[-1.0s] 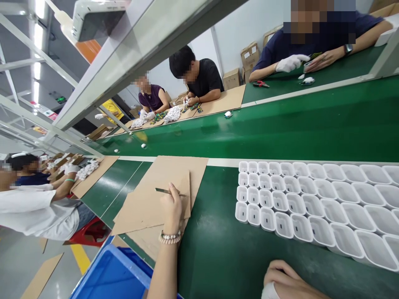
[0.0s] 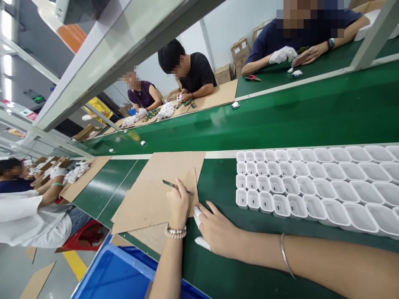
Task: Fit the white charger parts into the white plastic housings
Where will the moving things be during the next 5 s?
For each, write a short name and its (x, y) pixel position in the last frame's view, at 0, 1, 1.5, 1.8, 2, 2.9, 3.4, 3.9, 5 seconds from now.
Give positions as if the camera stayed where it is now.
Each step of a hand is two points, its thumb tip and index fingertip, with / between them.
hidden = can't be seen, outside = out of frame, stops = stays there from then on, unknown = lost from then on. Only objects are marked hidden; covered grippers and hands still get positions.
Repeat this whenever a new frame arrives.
metal tweezers: (177, 187) (181, 185) (179, 188) (180, 187) (180, 187) (178, 191) (175, 191) (172, 189) (167, 190)
left hand: (179, 180)/(186, 194) (184, 182)/(189, 188) (182, 181)/(188, 198) (183, 181)/(188, 197) (184, 182)/(190, 192) (181, 182)/(191, 197) (180, 182)/(190, 196) (176, 180)/(184, 194) (168, 180)/(178, 193)

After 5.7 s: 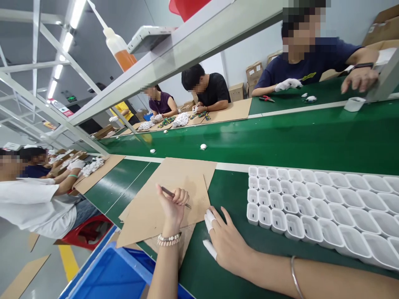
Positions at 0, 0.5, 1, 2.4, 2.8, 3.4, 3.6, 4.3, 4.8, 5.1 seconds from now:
metal tweezers: (175, 197) (180, 192) (184, 192) hidden (187, 199) stops
white plastic housing: (252, 213) (252, 213) (252, 213) (252, 213) (251, 213) (248, 227) (246, 226) (242, 231) stops
white charger part with circuit board: (203, 146) (203, 146) (203, 146) (233, 147) (242, 145) hidden hidden hidden hidden hidden
left hand: (155, 183)/(172, 204) (165, 179)/(178, 199) (172, 179)/(180, 200) (196, 187)/(200, 185) (243, 225)/(253, 215) (251, 236)/(238, 224) (251, 244)/(249, 219) (245, 229)/(246, 225) (244, 224)/(248, 224) (248, 224)/(249, 225)
right hand: (204, 238)/(206, 223) (204, 240)/(205, 226) (204, 239)/(204, 224) (234, 149)/(234, 146) (237, 150)/(237, 147) outside/(259, 245) unknown

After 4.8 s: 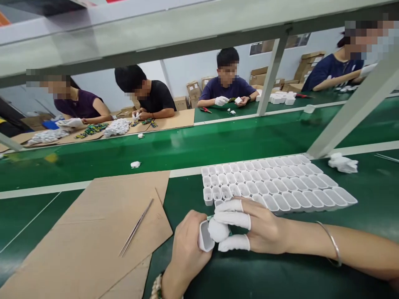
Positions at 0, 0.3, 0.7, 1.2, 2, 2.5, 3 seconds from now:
white plastic housing: (206, 236) (205, 235) (206, 234) (208, 234) (214, 258) hidden hidden
white charger part with circuit board: (218, 229) (214, 228) (209, 226) (210, 228) (223, 255) hidden hidden
left hand: (205, 226)/(208, 224) (208, 224)/(210, 224) (207, 223)/(210, 224) (208, 228)/(212, 225) (222, 258)/(221, 253) unknown
right hand: (226, 247)/(217, 219) (223, 250)/(214, 223) (222, 244)/(213, 225) (217, 255)/(208, 223) (232, 287)/(215, 264) unknown

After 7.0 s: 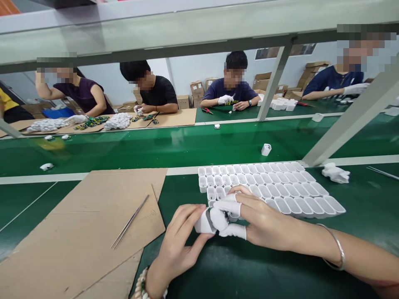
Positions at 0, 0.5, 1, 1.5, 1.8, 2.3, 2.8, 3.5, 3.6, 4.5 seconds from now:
metal tweezers: (130, 222) (130, 222) (130, 222) (130, 222) (130, 222) (125, 203) (112, 223) (127, 215) (123, 217) (139, 212)
white plastic housing: (205, 222) (208, 220) (211, 219) (209, 218) (208, 206) (222, 158) (238, 153) stops
white charger part with circuit board: (218, 218) (217, 218) (214, 217) (210, 216) hidden hidden hidden hidden hidden hidden
left hand: (206, 229)/(209, 209) (207, 229)/(209, 211) (209, 228)/(207, 208) (211, 226)/(204, 206) (194, 217)/(189, 205) (133, 200)/(128, 206) (69, 211)/(103, 233) (97, 202)/(112, 226) (83, 204)/(107, 229) (135, 192)/(136, 216)
right hand: (224, 228)/(219, 219) (220, 230)/(217, 219) (219, 240)/(211, 205) (214, 239)/(204, 212) (209, 201)/(200, 185) (215, 155)/(216, 148) (156, 286)/(152, 250) (157, 276)/(153, 252) (157, 277)/(153, 252) (156, 262)/(154, 248)

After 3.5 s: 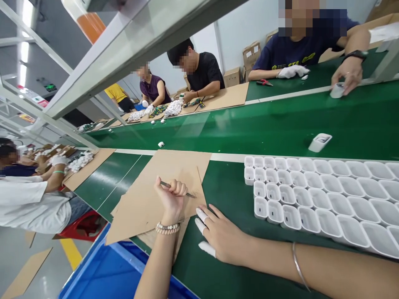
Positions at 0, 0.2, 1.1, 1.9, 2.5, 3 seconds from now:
left hand: (159, 175)/(169, 195) (151, 176)/(165, 196) (182, 175)/(183, 193) (169, 170)/(178, 189) (169, 175)/(180, 192) (173, 169)/(178, 191)
right hand: (199, 244)/(197, 223) (199, 244)/(197, 223) (199, 233)/(197, 220) stops

